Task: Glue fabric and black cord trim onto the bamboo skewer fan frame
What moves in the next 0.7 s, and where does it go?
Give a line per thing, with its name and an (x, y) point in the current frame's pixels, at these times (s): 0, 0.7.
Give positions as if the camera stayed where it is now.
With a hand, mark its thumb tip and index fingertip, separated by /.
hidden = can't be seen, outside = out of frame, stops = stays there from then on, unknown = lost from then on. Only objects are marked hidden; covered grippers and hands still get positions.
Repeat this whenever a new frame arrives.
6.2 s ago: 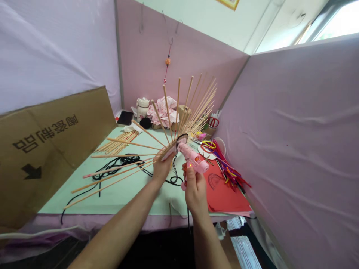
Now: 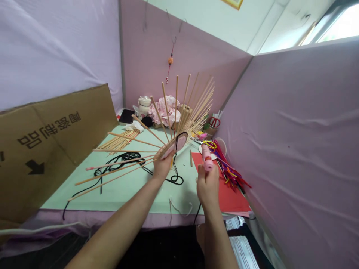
pink hot glue gun: (207, 158) (201, 170)
right hand: (200, 165)/(200, 164) (177, 155)/(179, 151)

